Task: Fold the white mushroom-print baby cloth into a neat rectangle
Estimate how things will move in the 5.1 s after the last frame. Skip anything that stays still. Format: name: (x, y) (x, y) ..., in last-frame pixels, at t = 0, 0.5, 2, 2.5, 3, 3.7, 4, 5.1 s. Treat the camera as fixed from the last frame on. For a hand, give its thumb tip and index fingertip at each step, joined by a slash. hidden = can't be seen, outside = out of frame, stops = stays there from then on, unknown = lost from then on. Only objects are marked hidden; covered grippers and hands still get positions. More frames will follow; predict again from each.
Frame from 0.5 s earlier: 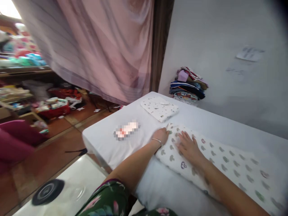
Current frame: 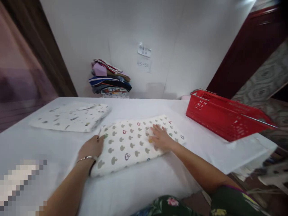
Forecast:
white mushroom-print baby cloth: hidden (138, 141) (152, 141) (152, 145) (152, 143) (149, 139) stops
right hand: (151, 138)/(151, 129) (183, 130)/(182, 129) (162, 142)/(158, 137) (136, 173)/(130, 156) (132, 180)/(124, 163) (127, 163)/(123, 150) (146, 132)/(146, 125) (162, 121)/(163, 117)

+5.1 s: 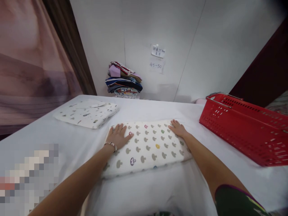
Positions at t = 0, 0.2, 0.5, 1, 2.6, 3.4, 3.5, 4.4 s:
left hand: (132, 134)/(126, 127) (132, 135)/(127, 127) (131, 132)/(126, 126) (126, 152)/(125, 141) (102, 176)/(121, 164) (128, 139)/(128, 131) (127, 133)/(122, 126) (126, 133)/(120, 125)
right hand: (170, 126)/(171, 121) (171, 129)/(173, 123) (172, 132)/(173, 126) (178, 147)/(177, 138) (162, 168)/(150, 158) (137, 135)/(140, 126) (136, 134)/(139, 127) unknown

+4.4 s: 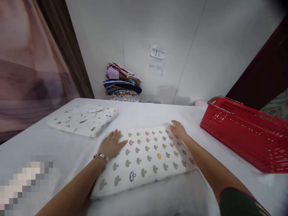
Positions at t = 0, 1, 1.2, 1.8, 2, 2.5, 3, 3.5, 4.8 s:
left hand: (126, 141)/(119, 132) (125, 142)/(119, 132) (125, 142)/(120, 132) (126, 141)/(120, 132) (125, 141)/(120, 132) (126, 140)/(121, 131) (127, 156)/(126, 143) (131, 186)/(133, 164) (103, 190)/(117, 168)

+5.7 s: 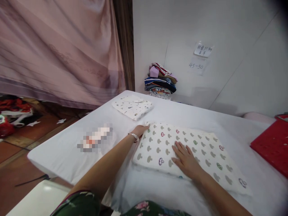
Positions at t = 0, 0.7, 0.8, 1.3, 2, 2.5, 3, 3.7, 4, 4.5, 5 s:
white mushroom-print baby cloth: (182, 152) (181, 150) (181, 151) (177, 154) (176, 149) (178, 150) (178, 150) (177, 150) (176, 151) (176, 150) (178, 151)
left hand: (150, 127)/(148, 130) (148, 127)/(145, 129) (149, 126)/(146, 129) (148, 128)/(148, 129) (148, 128)/(148, 124) (145, 129)/(145, 132) (142, 148)/(143, 148) (141, 145)/(143, 148) (136, 152)/(132, 156) (132, 156)/(128, 158) (145, 139)/(141, 145)
right hand: (174, 159)/(172, 146) (169, 150)/(168, 140) (169, 147)/(168, 138) (155, 124)/(152, 119) (152, 123)/(148, 120) stops

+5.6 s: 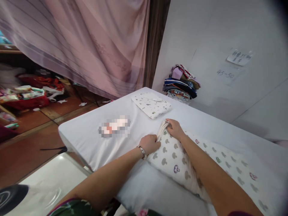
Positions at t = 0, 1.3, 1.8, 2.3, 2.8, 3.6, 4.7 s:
white mushroom-print baby cloth: (197, 164) (196, 162) (194, 157) (189, 153) (194, 157) (193, 156) (193, 153)
right hand: (169, 127)/(165, 121) (160, 134)/(159, 126) unknown

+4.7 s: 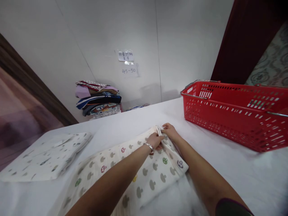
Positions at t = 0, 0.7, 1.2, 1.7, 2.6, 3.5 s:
left hand: (164, 137)/(162, 138) (155, 127)/(155, 126) (154, 127)/(154, 127) (154, 131)/(154, 130) (155, 126)/(158, 120) (157, 126)/(156, 126)
right hand: (162, 131)/(162, 127) (160, 128)/(160, 126) (160, 129)/(159, 127) (160, 130)/(159, 125) (160, 127)/(160, 123) (160, 130)/(161, 121)

